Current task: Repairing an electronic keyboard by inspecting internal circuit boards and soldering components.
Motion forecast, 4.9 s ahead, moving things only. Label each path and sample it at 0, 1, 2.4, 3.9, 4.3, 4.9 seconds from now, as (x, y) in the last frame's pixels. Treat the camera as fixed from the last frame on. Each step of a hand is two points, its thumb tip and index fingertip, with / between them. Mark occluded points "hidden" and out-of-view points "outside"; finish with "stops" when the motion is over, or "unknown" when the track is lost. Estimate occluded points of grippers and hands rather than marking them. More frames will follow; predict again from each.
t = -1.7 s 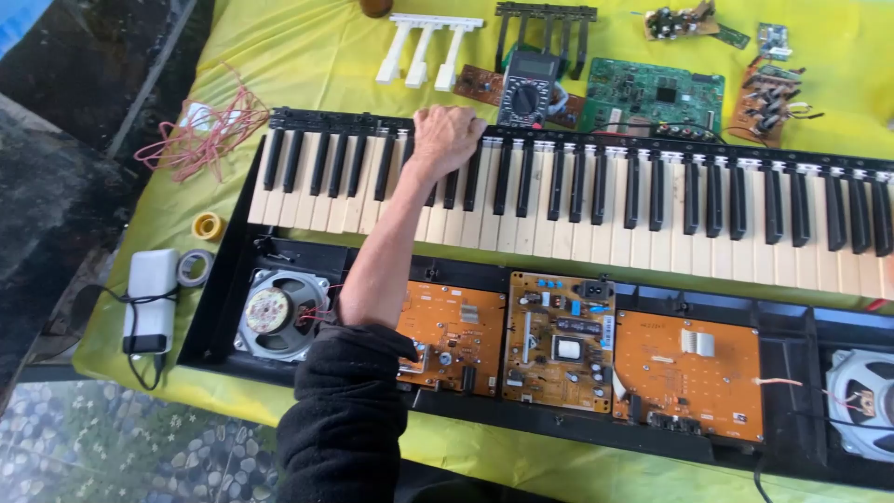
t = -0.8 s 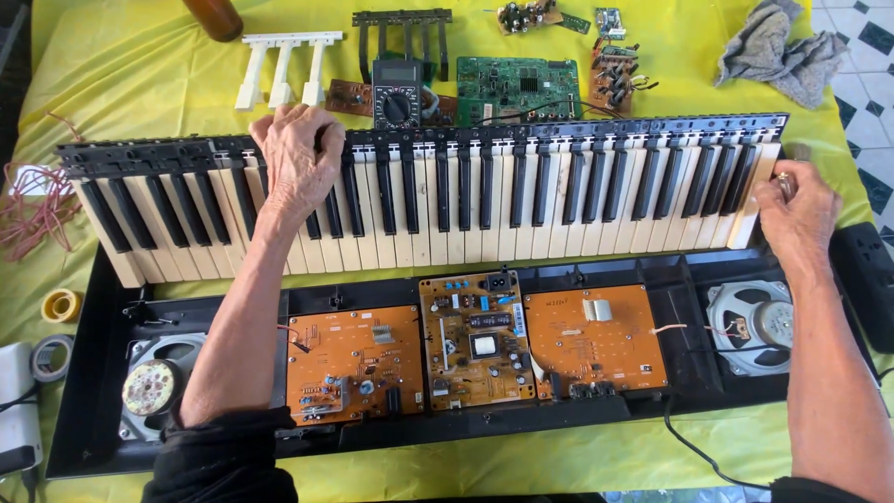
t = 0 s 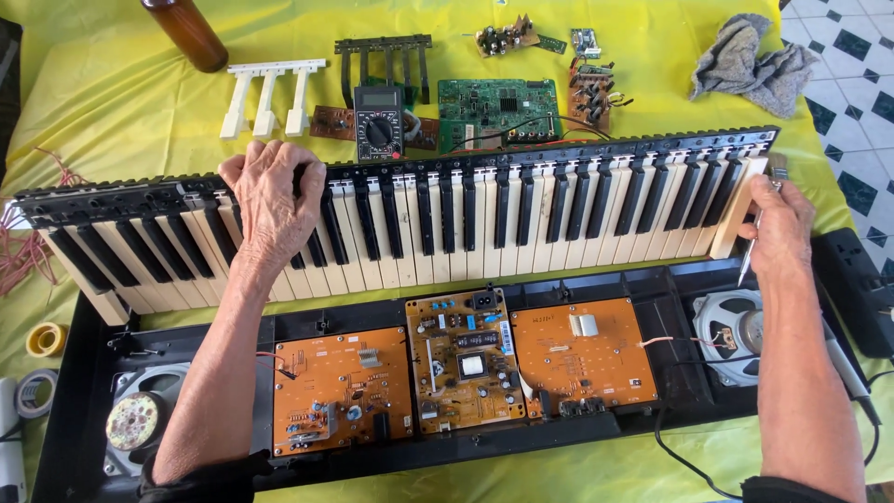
black and white piano key assembly: (416, 224) (421, 232) (449, 230) (434, 225) stops
clear-handled tester screwdriver: (754, 235) (752, 192) hidden hidden hidden hidden
left hand: (314, 165)/(313, 175) (345, 154)/(326, 186) (345, 156)/(339, 190) (343, 161)/(335, 181) (343, 152)/(333, 180) (433, 316)/(396, 254)
right hand: (754, 180)/(752, 178) (734, 181)/(738, 185) (730, 195)/(730, 193) unknown

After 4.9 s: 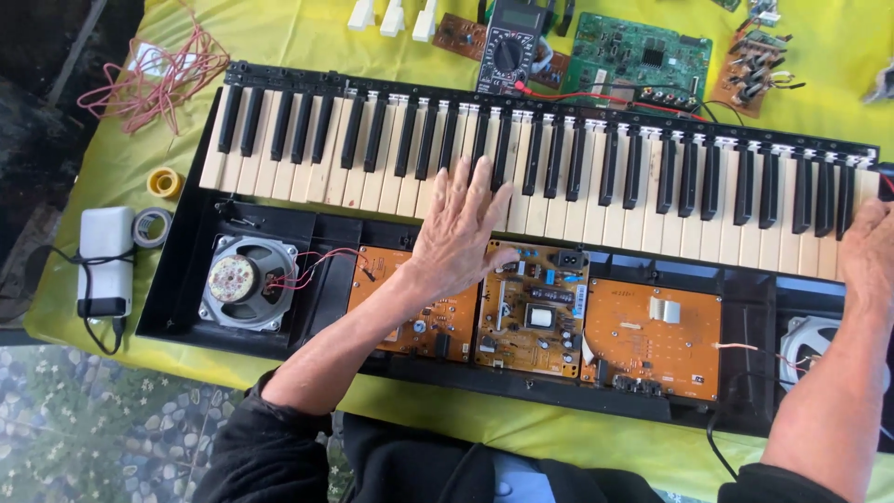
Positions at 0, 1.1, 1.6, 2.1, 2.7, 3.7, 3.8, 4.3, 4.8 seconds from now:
clear-handled tester screwdriver: hidden hidden hidden hidden hidden outside (869, 189) (604, 224) (606, 227)
left hand: (522, 253)/(509, 180) (497, 244)/(511, 190) (501, 221)/(475, 170) (497, 203)/(488, 162) (491, 208)/(484, 160) (496, 213)/(487, 157) (494, 213)/(488, 157) (495, 211)/(487, 162) (506, 225)/(485, 158)
right hand: (876, 200)/(870, 217) (887, 199)/(887, 215) (889, 201)/(892, 217) (893, 205)/outside (890, 201)/(893, 215) outside (846, 135)/(841, 148) (549, 208)/(522, 185) (558, 205)/(533, 183)

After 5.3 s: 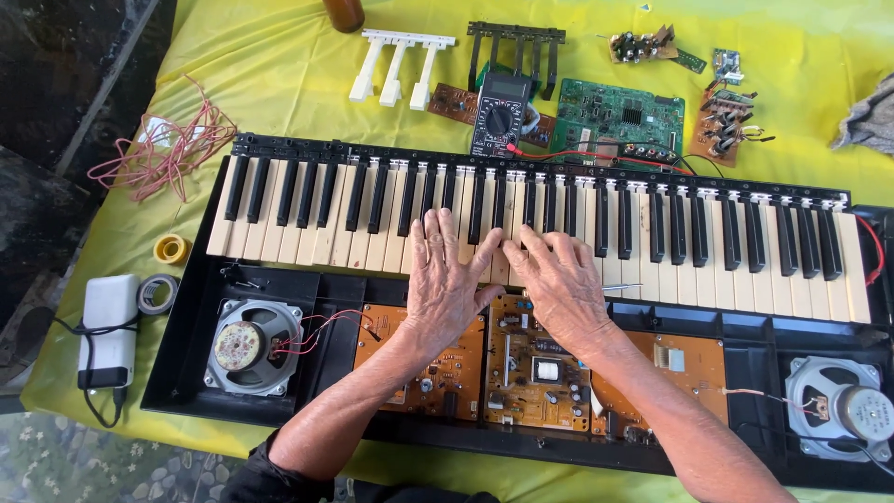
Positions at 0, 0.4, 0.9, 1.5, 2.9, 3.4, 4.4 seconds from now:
clear-handled tester screwdriver: (595, 288) (604, 293) (626, 299) (637, 299) hidden hidden (564, 314)
left hand: (505, 291)/(496, 227) (502, 292)/(497, 232) (503, 298)/(492, 235) (504, 300)/(493, 234) (500, 299)/(498, 245) (509, 293)/(498, 262) (526, 322)/(510, 243)
right hand: (536, 273)/(506, 246) (574, 270)/(544, 244) (589, 269)/(576, 231) (594, 275)/(593, 234) (549, 283)/(524, 251) (553, 286)/(521, 250) (563, 296)/(530, 244)

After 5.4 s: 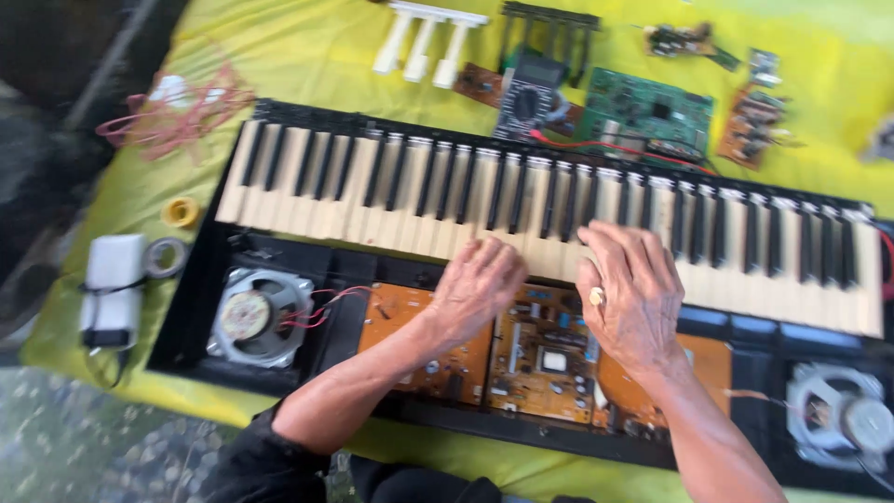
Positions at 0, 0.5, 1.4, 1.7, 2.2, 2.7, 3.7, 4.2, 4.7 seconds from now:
clear-handled tester screwdriver: (601, 293) (691, 305) (652, 341) (649, 340) (670, 349) (654, 347) (670, 331) (658, 382) (582, 382)
left hand: (512, 269)/(516, 269) (509, 282)/(513, 284) (562, 437)/(556, 391) (556, 373)/(564, 343) (574, 306)/(580, 305) (572, 307)/(584, 301) (563, 302)/(570, 299) (533, 338)/(531, 329) (512, 435)/(503, 409)
right hand: (584, 255)/(578, 231) (675, 287)/(669, 297) (633, 340)/(646, 333) (634, 339)/(646, 333) (658, 340)/(666, 340) (639, 341)/(650, 336) (649, 323)/(660, 320) (636, 374)/(650, 367) (565, 388)/(572, 370)

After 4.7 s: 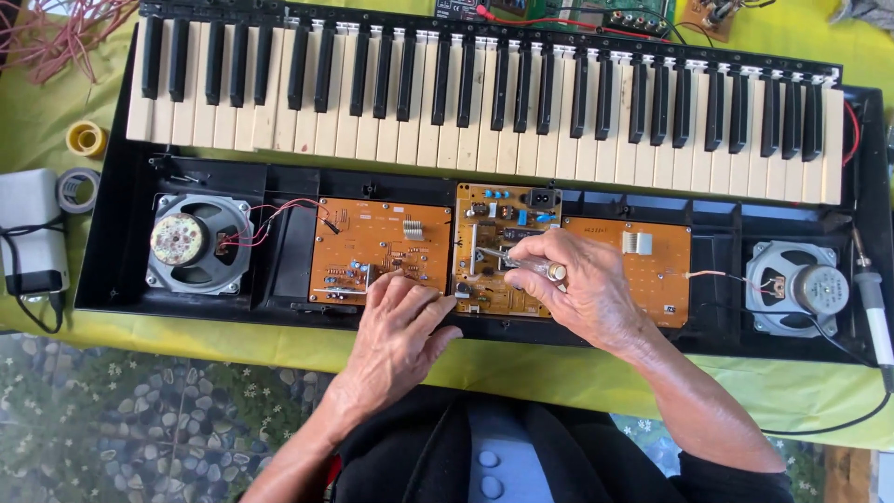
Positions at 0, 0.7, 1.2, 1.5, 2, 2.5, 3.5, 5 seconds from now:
clear-handled tester screwdriver: (528, 264) (511, 265) (517, 275) (517, 264) (532, 260) (541, 261) (533, 298) (626, 294)
left hand: (462, 327)/(453, 303) (492, 315)/(473, 268) (485, 306)/(472, 266) (483, 301)/(470, 261) (486, 293)/(475, 253) (486, 300)/(480, 257) (499, 304)/(493, 259) (486, 303)/(477, 264)
right hand: (511, 273)/(518, 254) (495, 270)/(500, 256) (502, 281)/(505, 269) (504, 264)/(513, 251) (511, 257)/(524, 249) (520, 259)/(527, 251) (511, 290)/(533, 285) (624, 282)/(628, 283)

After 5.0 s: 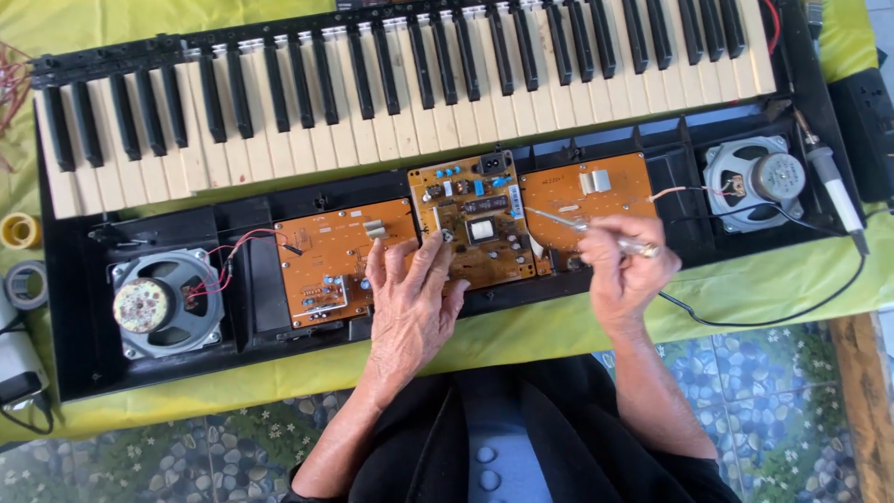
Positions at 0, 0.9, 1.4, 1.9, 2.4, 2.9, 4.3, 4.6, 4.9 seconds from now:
clear-handled tester screwdriver: (595, 232) (620, 236) (600, 247) (623, 230) (622, 224) (636, 199) (575, 180) (568, 152) (565, 139)
left hand: (466, 280)/(447, 245) (465, 284)/(456, 261) (478, 268)/(474, 244) (544, 213)/(556, 185) (544, 197)/(554, 171) (550, 178)/(544, 178) (535, 191)/(533, 183) (540, 177)/(530, 177) (542, 175)/(528, 171)
right hand: (590, 221)/(595, 221) (613, 224)/(617, 229) (586, 241)/(587, 235) (593, 234)/(602, 223) (606, 224)/(618, 215) (624, 197)/(643, 189) (554, 182)/(563, 174) (546, 154)/(560, 149) (564, 137)/(560, 116)

